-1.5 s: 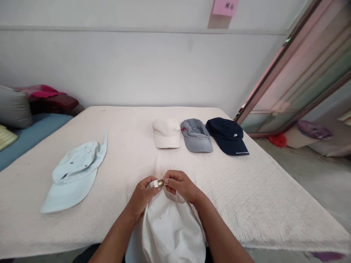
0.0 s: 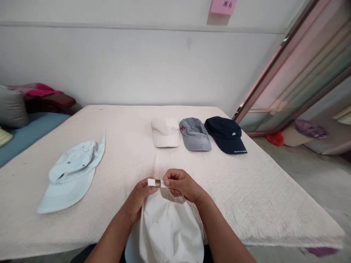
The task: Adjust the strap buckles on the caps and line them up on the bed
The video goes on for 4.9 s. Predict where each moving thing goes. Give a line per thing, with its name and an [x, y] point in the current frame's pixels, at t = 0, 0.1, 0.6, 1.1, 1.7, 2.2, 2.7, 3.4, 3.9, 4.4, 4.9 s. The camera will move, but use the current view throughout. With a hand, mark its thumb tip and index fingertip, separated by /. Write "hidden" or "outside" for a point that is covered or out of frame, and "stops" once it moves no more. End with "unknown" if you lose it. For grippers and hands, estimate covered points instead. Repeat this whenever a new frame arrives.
white CK logo cap: [169, 227] [169, 227] [169, 229] [169, 229] [168, 228] [169, 229] [169, 230] [170, 233] [170, 232] [170, 232] [169, 235]
right hand: [165, 183]/[168, 184] [165, 182]/[168, 184] [165, 182]/[163, 179] [163, 183]/[162, 180] [164, 183]/[166, 187] [164, 186]/[167, 189] [161, 187]/[167, 191] [162, 185]/[165, 189] [163, 184]/[166, 189] [163, 183]/[167, 188] [161, 186]/[166, 191]

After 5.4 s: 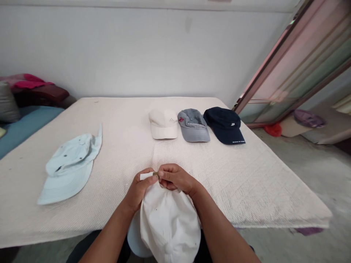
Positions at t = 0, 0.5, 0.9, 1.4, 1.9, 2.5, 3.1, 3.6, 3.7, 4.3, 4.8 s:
white CK logo cap: [167, 221] [170, 214] [170, 202] [175, 183] [178, 170] [247, 172] stops
left hand: [156, 176]/[152, 174] [151, 168]/[159, 168] [148, 177]/[153, 172] [154, 161]/[163, 159] [161, 159]/[165, 150] [180, 170]/[186, 171] [178, 174]/[180, 174] [166, 175]/[168, 175] [162, 175]/[163, 175] [79, 188]/[79, 188] [41, 179]/[26, 192]
right hand: [159, 173]/[163, 180] [174, 162]/[177, 169] [181, 158]/[181, 163] [199, 154]/[193, 154] [222, 178]/[210, 166] [284, 182]/[272, 178] [291, 183]/[287, 173] [208, 176]/[203, 174] [196, 178]/[191, 178] [143, 191]/[139, 193] [136, 193]/[134, 196]

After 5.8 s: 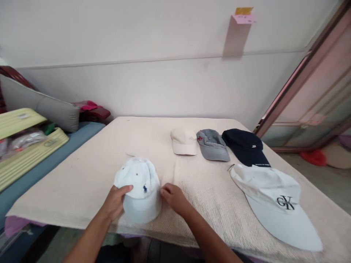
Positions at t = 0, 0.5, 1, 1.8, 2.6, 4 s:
pale blue polo cap: [139, 188] [173, 215] [185, 215] [193, 230] [195, 240] [191, 242]
left hand: [134, 185]/[135, 175] [164, 238]/[175, 213] [170, 211]/[177, 208] [170, 186]/[175, 186] [188, 198]/[190, 195] [190, 200]/[192, 198]
right hand: [163, 190]/[163, 196] [188, 188]/[184, 191] [200, 195]/[195, 187] [234, 212]/[221, 212] [205, 190]/[211, 195] [193, 194]/[195, 196]

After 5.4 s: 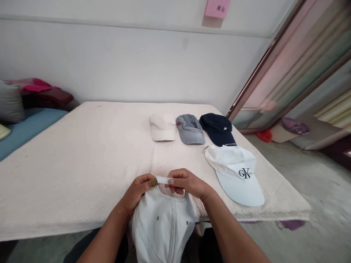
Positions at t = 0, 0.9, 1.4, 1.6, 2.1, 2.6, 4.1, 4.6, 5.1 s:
pale blue polo cap: [163, 223] [165, 230] [165, 228] [165, 228] [165, 227] [165, 226] stops
left hand: [156, 181]/[155, 184] [162, 188]/[164, 190] [162, 188]/[161, 190] [160, 187]/[161, 188] [161, 189]/[159, 189] [162, 188]/[159, 188] [163, 184]/[163, 187] [163, 184]/[168, 186] [159, 187]/[161, 186]
right hand: [169, 182]/[169, 188] [169, 188]/[170, 189] [166, 184]/[168, 185] [166, 184]/[168, 185] [166, 182]/[169, 183] [166, 180]/[169, 183] [165, 181]/[165, 180] [164, 184]/[160, 182] [164, 182]/[163, 177]

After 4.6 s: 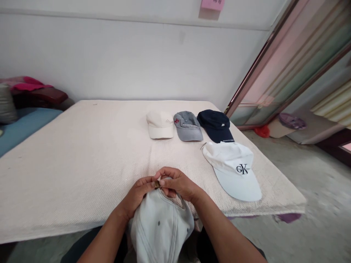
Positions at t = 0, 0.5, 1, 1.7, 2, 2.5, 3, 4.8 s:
pale blue polo cap: [161, 224] [161, 223] [161, 222] [160, 226] [159, 229] [160, 228] [160, 226] [155, 199]
left hand: [159, 183]/[164, 184] [156, 185]/[158, 184] [154, 184]/[154, 182] [158, 189]/[156, 186] [159, 189]/[162, 187] [161, 190]/[165, 186] [157, 189]/[160, 185] [143, 158]/[150, 160]
right hand: [160, 183]/[157, 180] [160, 180]/[159, 176] [163, 179]/[165, 187] [162, 183]/[162, 183] [162, 189]/[156, 182] [160, 192]/[158, 186] [163, 186]/[160, 183] [174, 176]/[173, 174]

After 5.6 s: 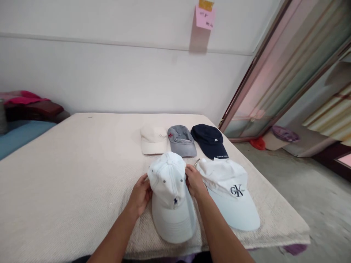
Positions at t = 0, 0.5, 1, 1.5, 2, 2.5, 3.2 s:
pale blue polo cap: [171, 196] [169, 192] [165, 187] stops
left hand: [155, 180]/[153, 172] [152, 178]/[148, 171] [125, 223]/[124, 218] unknown
right hand: [183, 167]/[182, 165] [188, 172]/[188, 168] [190, 194]/[192, 190] unknown

